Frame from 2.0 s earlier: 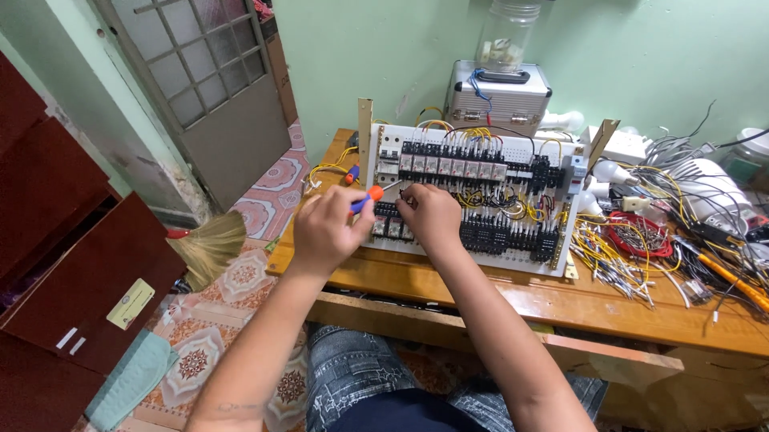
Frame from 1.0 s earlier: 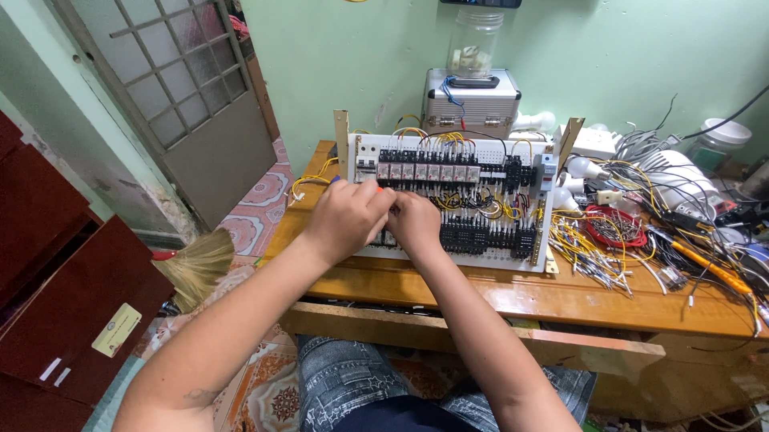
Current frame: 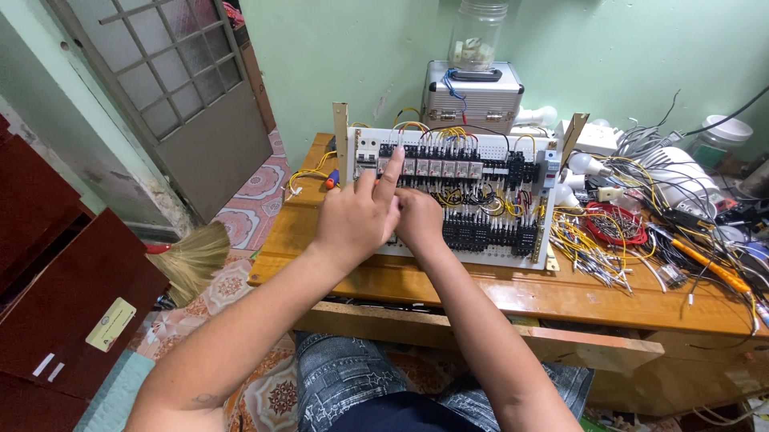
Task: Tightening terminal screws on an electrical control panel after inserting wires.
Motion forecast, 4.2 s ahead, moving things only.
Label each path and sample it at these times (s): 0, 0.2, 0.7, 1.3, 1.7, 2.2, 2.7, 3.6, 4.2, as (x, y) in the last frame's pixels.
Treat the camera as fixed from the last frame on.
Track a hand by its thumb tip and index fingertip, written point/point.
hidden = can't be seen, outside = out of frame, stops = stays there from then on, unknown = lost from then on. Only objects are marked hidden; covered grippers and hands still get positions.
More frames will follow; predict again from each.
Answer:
blue and orange screwdriver: (379, 191) (380, 192) (383, 196) (353, 297) (390, 329) (386, 342) (362, 332) (373, 358) (401, 347)
black wire with white ferrules: hidden hidden (403, 217) (441, 214) (420, 320) (412, 340) (403, 336) (406, 335) (420, 340)
left hand: (396, 197)/(405, 148) (389, 198)/(400, 154) (380, 205)/(394, 173) (371, 284)/(379, 270) (415, 328)/(420, 316) (413, 336)/(420, 333) (387, 316)/(394, 317) (368, 304)/(382, 313) (432, 345)/(435, 342)
right hand: (393, 201)/(390, 202) (391, 207)/(397, 210) (402, 213)/(403, 211) (448, 219)/(447, 216) (421, 316)/(418, 320) (422, 346)/(419, 344) (422, 354)/(412, 347) (436, 358)/(434, 356) (427, 348)/(429, 349)

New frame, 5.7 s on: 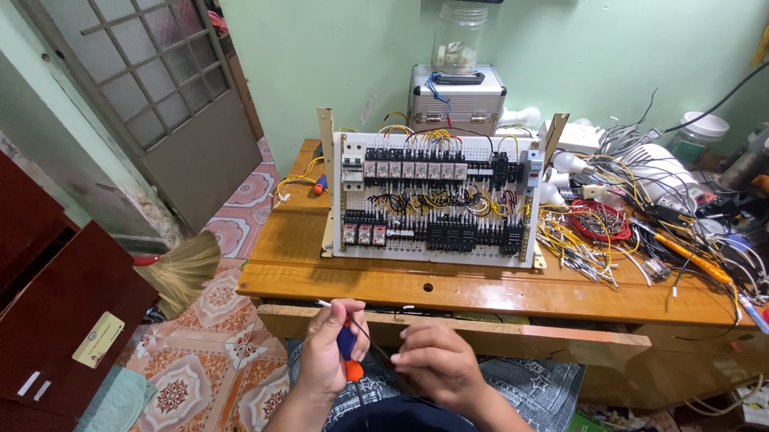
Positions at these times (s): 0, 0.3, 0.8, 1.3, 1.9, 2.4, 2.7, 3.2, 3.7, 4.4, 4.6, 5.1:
blue and orange screwdriver: (351, 360) (343, 377) (348, 382) (351, 385) (355, 365) (351, 383) (357, 385) (358, 371) (367, 380) (343, 363) (335, 362) (337, 358)
black wire with white ferrules: (375, 347) (366, 364) (384, 356) (386, 361) (381, 363) (396, 356) (403, 354) (398, 350) (404, 347) (531, 270) (581, 236) (571, 237)
left hand: (339, 306)/(362, 309) (356, 328)/(371, 350) (346, 353)/(369, 360) (361, 356)/(381, 363) (356, 353)/(373, 345) (366, 334)/(388, 344) (369, 337)/(397, 347) (353, 330)/(381, 324) (364, 343)/(394, 342) (339, 308)/(365, 305) (325, 305)/(351, 304) (331, 305)/(351, 304)
right hand: (398, 368)/(395, 360) (404, 385)/(411, 387) (405, 360)/(408, 357) (397, 365)/(396, 359) (394, 381)/(395, 371) (418, 370)/(414, 364) (420, 367)/(421, 360) (417, 359)/(420, 355) (421, 344)/(422, 342) (546, 272)/(548, 267) (593, 235)/(594, 232) (588, 233)/(583, 236)

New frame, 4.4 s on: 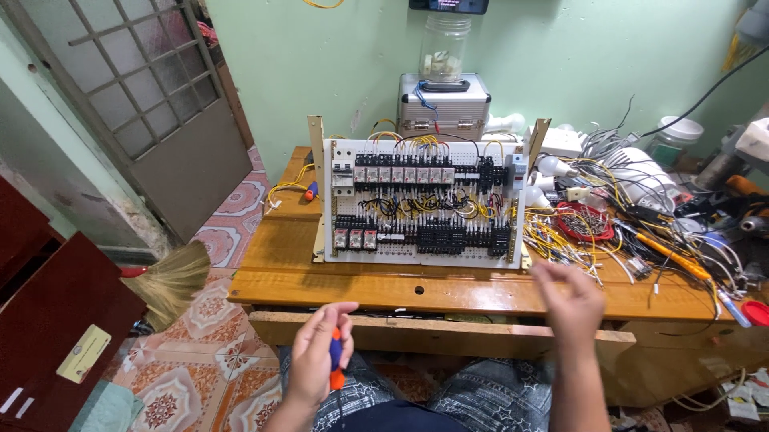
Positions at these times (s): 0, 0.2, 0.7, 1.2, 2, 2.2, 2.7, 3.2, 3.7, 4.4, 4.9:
blue and orange screwdriver: (336, 368) (329, 367) (330, 363) (333, 337) (330, 242) (342, 250) (345, 245) stops
black wire with white ferrules: (519, 271) (566, 237) (558, 239) hidden hidden hidden hidden hidden hidden hidden hidden
left hand: (332, 313)/(357, 310) (318, 310)/(344, 309) (323, 311)/(344, 309) (337, 319)/(338, 294) (336, 244)/(326, 240) (355, 252)/(349, 242) (354, 251)/(349, 240) stops
right hand: (534, 273)/(536, 268) (578, 236)/(579, 233) (574, 234)/(569, 238) (481, 211)/(482, 203) (365, 217)/(358, 212) (362, 216)/(356, 212) (359, 212)/(356, 208) (366, 210)/(366, 208) (364, 209)/(366, 208) stops

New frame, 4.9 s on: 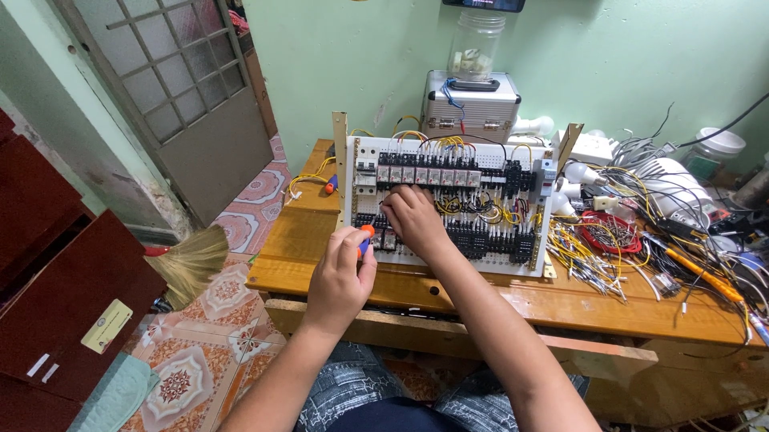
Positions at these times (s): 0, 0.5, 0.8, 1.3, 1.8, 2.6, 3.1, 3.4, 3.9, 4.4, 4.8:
left hand: (370, 249)/(369, 233) (360, 245)/(355, 227) (358, 243)/(352, 224) (362, 247)/(359, 233) (372, 249)/(373, 234) (386, 237)/(378, 235) (383, 242)/(369, 218) (379, 243)/(371, 212) (378, 243)/(367, 217) (381, 248)/(369, 229) (377, 244)/(366, 225)

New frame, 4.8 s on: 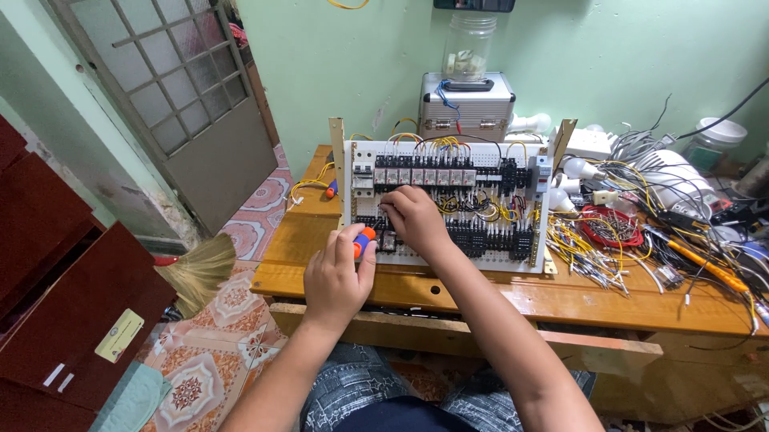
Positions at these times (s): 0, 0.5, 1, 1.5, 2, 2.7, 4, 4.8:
blue and orange screwdriver: (363, 240) (367, 248) (361, 308) (383, 327) (369, 339) (357, 354) (368, 367) (381, 372)
black wire with white ferrules: (384, 211) (417, 209) (429, 307) (420, 338) (412, 356) (401, 331) (430, 383) (439, 365)
left hand: (374, 246)/(362, 228) (384, 254)/(369, 238) (382, 300)/(379, 289) (411, 331)/(409, 310) (396, 331)/(394, 338) (341, 298)/(353, 311) (374, 368)/(385, 373) (370, 328)/(383, 340)
right hand: (383, 204)/(382, 202) (428, 219)/(427, 210) (462, 304)/(463, 299) (417, 331)/(412, 327) (409, 358)/(400, 358) (428, 343)/(430, 337) (477, 370)/(465, 367) (483, 378)/(489, 369)

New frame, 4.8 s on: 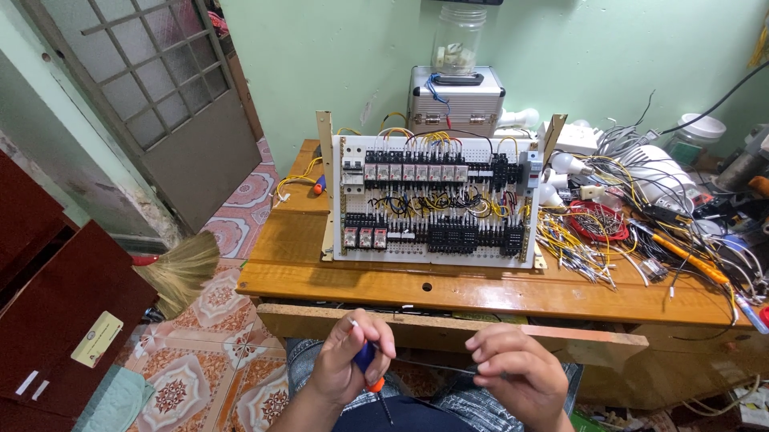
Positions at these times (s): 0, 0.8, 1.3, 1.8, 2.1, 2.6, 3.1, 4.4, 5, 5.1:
blue and orange screwdriver: (371, 374) (383, 375) (380, 369) (369, 355) (371, 354) (373, 349) (371, 349) (350, 342) (358, 324) (358, 320)
black wire with white ferrules: (430, 366) (415, 393) (415, 386) (427, 333) (426, 335) (425, 342) (424, 338) (581, 235) (575, 244) hidden
left hand: (359, 330)/(374, 342) (386, 347)/(396, 355) (383, 336)/(390, 345) (363, 313)/(383, 322) (372, 316)/(384, 319) (388, 327)/(401, 327) (387, 326)/(398, 322) (348, 291)/(365, 288) (347, 301)/(355, 265) (352, 300)/(356, 271)
right hand: (475, 379)/(481, 369) (475, 397)/(475, 391) (463, 397)/(462, 396) (466, 350)/(467, 345) (460, 347)/(458, 342) (447, 361)/(440, 340) (449, 345)/(434, 339) (588, 235)/(586, 234) (583, 240)/(578, 243) (583, 239)/(583, 235)

